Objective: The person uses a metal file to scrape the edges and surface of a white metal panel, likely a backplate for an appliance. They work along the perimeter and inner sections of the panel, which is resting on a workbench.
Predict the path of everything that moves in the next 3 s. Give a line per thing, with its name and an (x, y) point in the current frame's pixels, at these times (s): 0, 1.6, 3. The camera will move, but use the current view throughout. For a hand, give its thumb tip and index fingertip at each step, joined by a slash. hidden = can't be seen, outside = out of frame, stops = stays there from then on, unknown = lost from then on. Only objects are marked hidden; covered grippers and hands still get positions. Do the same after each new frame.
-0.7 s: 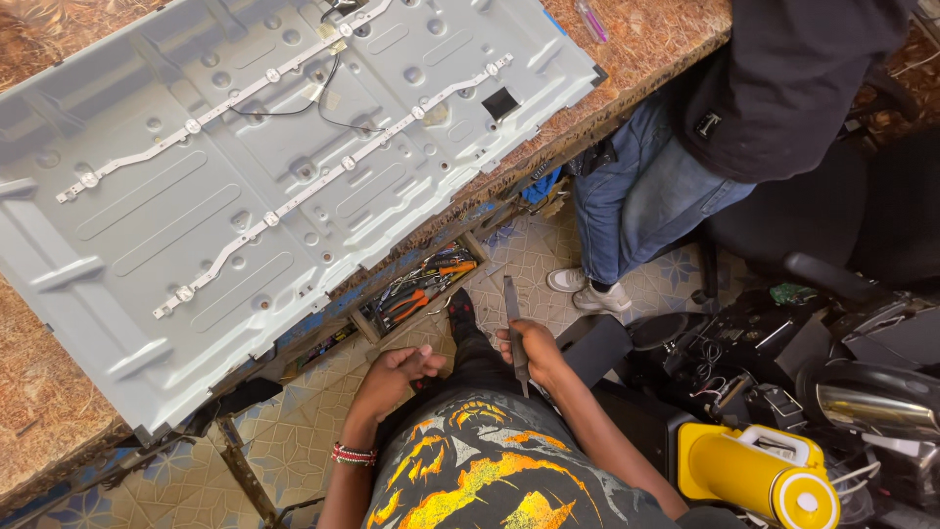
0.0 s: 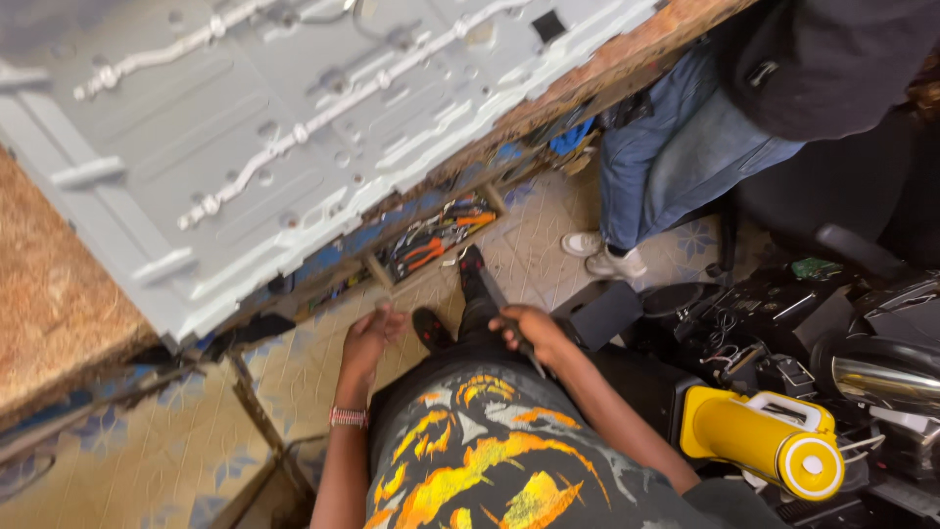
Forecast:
flat metal file: (511, 326) (376, 344) hidden
left hand: (385, 306)/(402, 317) (388, 331)/(364, 339) outside
right hand: (503, 310)/(498, 311) (430, 318)/(409, 322) (565, 133)/(546, 152)

